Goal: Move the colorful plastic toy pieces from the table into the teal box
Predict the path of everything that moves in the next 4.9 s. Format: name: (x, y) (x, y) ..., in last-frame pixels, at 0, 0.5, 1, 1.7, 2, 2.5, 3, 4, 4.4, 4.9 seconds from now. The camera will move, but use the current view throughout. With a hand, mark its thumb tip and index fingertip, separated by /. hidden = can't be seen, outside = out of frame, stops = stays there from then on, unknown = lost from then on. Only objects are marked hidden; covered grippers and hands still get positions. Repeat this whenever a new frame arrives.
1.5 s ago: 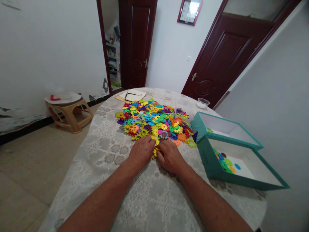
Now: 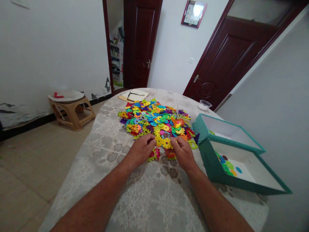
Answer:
lime and orange gear piece: (170, 153) (170, 153) (170, 153) (170, 151) (177, 148) (171, 148) (171, 146) (171, 140) (163, 150) (190, 135)
red gear piece: (155, 154) (155, 154) (155, 154) (157, 150) (158, 149) (159, 146) (156, 145) (159, 150) (159, 144) (188, 128)
left hand: (155, 140)/(155, 145) (161, 146)/(161, 152) (153, 161)/(154, 154) (158, 154)/(158, 154) (157, 149)/(159, 146) (156, 138)/(155, 130) (153, 135)/(150, 130) (157, 149)/(160, 137) (155, 144)/(159, 135) (151, 142)/(155, 137)
right hand: (171, 139)/(169, 143) (176, 140)/(176, 143) unknown

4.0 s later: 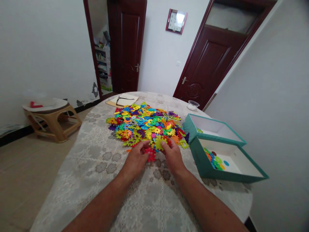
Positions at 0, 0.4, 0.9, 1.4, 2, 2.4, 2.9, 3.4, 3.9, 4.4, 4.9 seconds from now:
lime and orange gear piece: (160, 144) (153, 154) (177, 137) (201, 129) hidden hidden hidden hidden hidden hidden hidden
red gear piece: (150, 154) (149, 148) (176, 130) (200, 126) hidden hidden hidden hidden hidden hidden hidden
small blue and pink discs: hidden hidden (156, 150) (156, 150) (156, 149) (155, 152) (154, 155) (157, 157) (158, 153) (192, 127) hidden
left hand: (149, 153)/(151, 141) (146, 148)/(149, 139) (142, 147)/(146, 142) (149, 158)/(149, 157) (147, 158)/(149, 153) (145, 153)/(148, 154) (150, 151)/(151, 152) (142, 149)/(142, 149) (137, 158)/(139, 149) (138, 160)/(140, 154) (138, 160)/(139, 154)
right hand: (162, 143)/(162, 140) (154, 151)/(153, 146) (177, 134)/(179, 125) (204, 124)/(207, 118) (154, 152)/(154, 145) (156, 146)/(154, 147) (153, 151)/(153, 150) (154, 146)/(155, 150) (157, 146)/(155, 147) (192, 120)/(190, 121) (198, 118)/(199, 116)

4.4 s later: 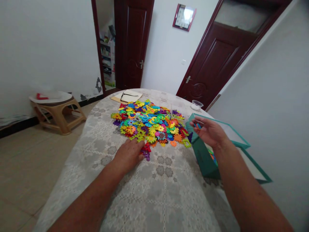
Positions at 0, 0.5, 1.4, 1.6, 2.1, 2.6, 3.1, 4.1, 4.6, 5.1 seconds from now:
red, purple and orange toy pieces: (146, 151) (146, 153) (153, 149) (152, 146) (151, 148) (157, 157) (156, 156) (173, 119) hidden hidden
left hand: (142, 155)/(144, 150) (141, 156)/(143, 150) (143, 152)/(150, 147) (143, 150)/(149, 146) (151, 150)/(151, 151) (159, 162)/(160, 161) (160, 158)/(163, 155) (154, 148)/(154, 148) (149, 140)/(151, 140) (151, 141)/(152, 140)
right hand: (198, 119)/(196, 120) (203, 117)/(204, 116) (159, 149)/(156, 149) (160, 148)/(156, 149) (157, 150)/(154, 149) (161, 145)/(159, 152) (161, 148)/(154, 147) (171, 122)/(172, 120) (172, 127)/(170, 125) (159, 143)/(159, 139)

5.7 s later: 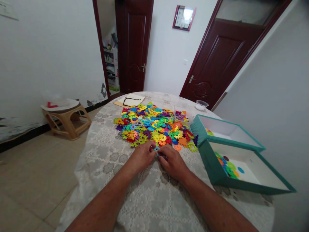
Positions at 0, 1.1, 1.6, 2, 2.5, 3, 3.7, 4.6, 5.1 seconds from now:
light blue square toy piece: (157, 150) (150, 157) (150, 158) (149, 155) (148, 152) (149, 153) (149, 153) (153, 153) (146, 149)
pink, yellow and red round pieces: hidden (152, 144) (152, 144) (152, 144) (152, 144) (155, 148) (157, 155) (158, 160) (158, 164)
left hand: (155, 151)/(157, 149) (149, 155)/(151, 153) (147, 154)/(151, 154) (145, 153)/(150, 149) (145, 153)/(149, 148) (145, 153)/(150, 151) (146, 153)/(150, 151) (154, 149)/(154, 151) (147, 149)/(147, 146)
right hand: (160, 157)/(158, 155) (168, 142)/(169, 146) (180, 118)/(180, 114) (159, 145)/(156, 140) (157, 153)/(156, 150) (159, 155)/(158, 154) (158, 161)/(155, 149) (159, 158)/(154, 154) (166, 151)/(167, 155)

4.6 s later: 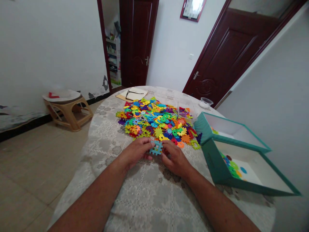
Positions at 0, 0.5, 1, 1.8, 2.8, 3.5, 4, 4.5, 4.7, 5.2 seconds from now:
light blue square toy piece: (156, 148) (149, 145) (147, 151) (148, 154) hidden hidden (151, 155) stops
pink, yellow and red round pieces: (161, 156) (161, 159) (161, 159) (159, 153) (175, 141) (195, 132) hidden hidden hidden hidden
left hand: (158, 144)/(157, 147) (151, 144)/(150, 141) (147, 150)/(150, 145) (147, 149)/(146, 147) (154, 152)/(155, 149) (151, 147)/(152, 144) (150, 145)/(150, 143) (148, 146)/(146, 145) stops
right hand: (163, 154)/(158, 149) (170, 147)/(170, 152) (162, 161)/(162, 160) (159, 155)/(157, 152) (175, 144)/(173, 138) (198, 135)/(197, 136) (216, 139)/(218, 139) (181, 145)/(183, 144) stops

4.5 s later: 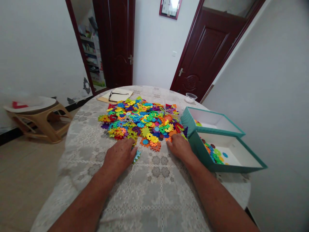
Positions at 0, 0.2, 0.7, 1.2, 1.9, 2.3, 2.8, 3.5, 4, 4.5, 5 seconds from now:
orange snowflake pieces: (168, 140) (168, 140) (168, 142) (168, 141) (156, 142) (156, 142) (156, 143) (159, 141) (164, 142) (199, 130) hidden
left hand: (135, 148)/(133, 147) (135, 149)/(133, 149) (136, 150)/(135, 148) (135, 150)/(135, 149) (136, 151)/(135, 149) (136, 151)/(135, 150) (136, 151)/(135, 150) (136, 152)/(135, 150) (136, 151)/(135, 150) (137, 151)/(135, 150) (141, 156)/(137, 149)
right hand: (169, 141)/(171, 141) (169, 141)/(170, 140) (168, 143)/(169, 141) (167, 142)/(169, 142) (154, 144)/(153, 140) (156, 142)/(155, 137) (154, 145)/(153, 139) (163, 143)/(157, 136) (163, 143)/(161, 140) (197, 131)/(197, 129) (181, 134)/(179, 133)

